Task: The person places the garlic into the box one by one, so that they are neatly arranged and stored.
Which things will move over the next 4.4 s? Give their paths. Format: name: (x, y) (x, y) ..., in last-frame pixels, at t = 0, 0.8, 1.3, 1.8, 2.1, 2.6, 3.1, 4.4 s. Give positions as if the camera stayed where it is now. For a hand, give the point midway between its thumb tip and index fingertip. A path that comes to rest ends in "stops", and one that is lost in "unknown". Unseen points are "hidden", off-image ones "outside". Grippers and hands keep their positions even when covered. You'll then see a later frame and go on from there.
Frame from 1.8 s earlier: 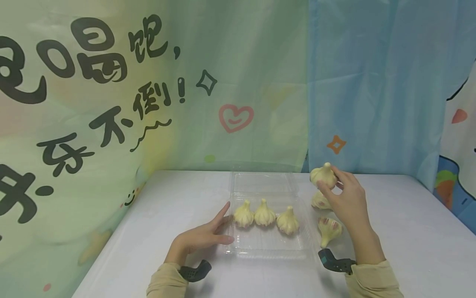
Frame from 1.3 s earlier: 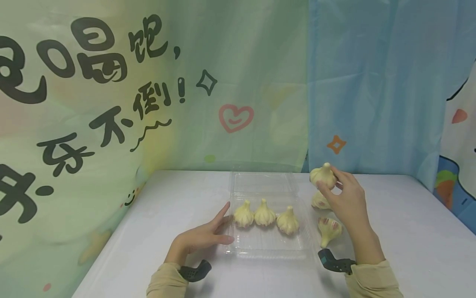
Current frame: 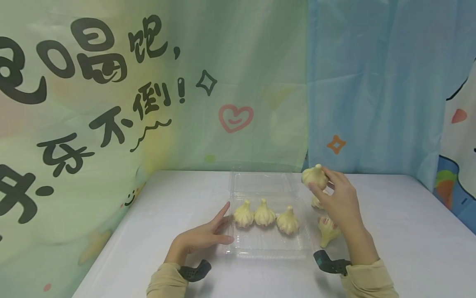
pale garlic bulb: (315, 178) (314, 179) (312, 179) (311, 179) (310, 179) (308, 179) (307, 180) (297, 182)
right hand: (319, 174) (318, 175) (316, 175) (314, 175) (314, 175) (313, 175) (311, 176) (302, 179)

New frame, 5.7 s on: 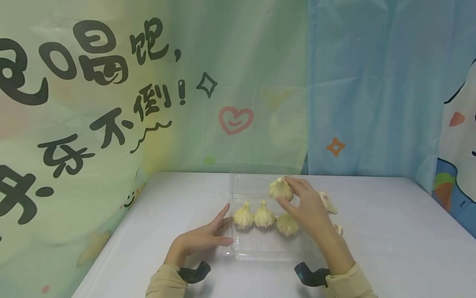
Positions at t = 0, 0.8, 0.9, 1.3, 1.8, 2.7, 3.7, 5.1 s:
pale garlic bulb: (281, 190) (270, 197) (269, 198) (264, 201) (258, 206) (249, 217) (247, 225) (246, 235)
right hand: (285, 187) (273, 193) (272, 194) (268, 197) (263, 201) (254, 211) (251, 219) (251, 230)

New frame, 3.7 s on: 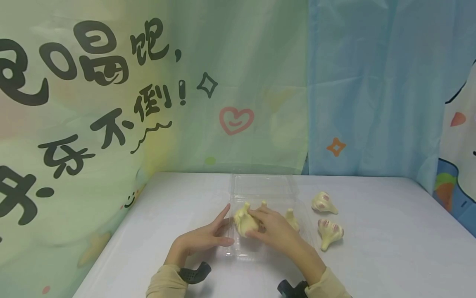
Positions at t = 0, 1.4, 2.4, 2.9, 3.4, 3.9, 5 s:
pale garlic bulb: (248, 225) (247, 236) stops
right hand: (252, 219) (252, 230) stops

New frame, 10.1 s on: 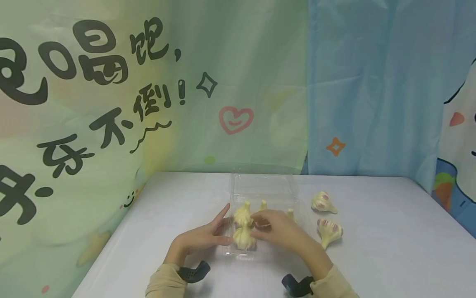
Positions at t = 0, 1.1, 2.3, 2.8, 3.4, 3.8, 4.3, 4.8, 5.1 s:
right hand: (255, 223) (298, 193) (314, 189) (319, 190) (325, 191) (328, 193) stops

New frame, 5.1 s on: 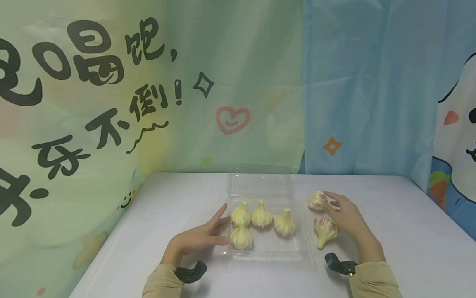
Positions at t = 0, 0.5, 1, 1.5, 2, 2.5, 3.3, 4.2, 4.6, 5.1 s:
right hand: (325, 195) (326, 197) (332, 200) (321, 214) (321, 225) (323, 224) (325, 220) stops

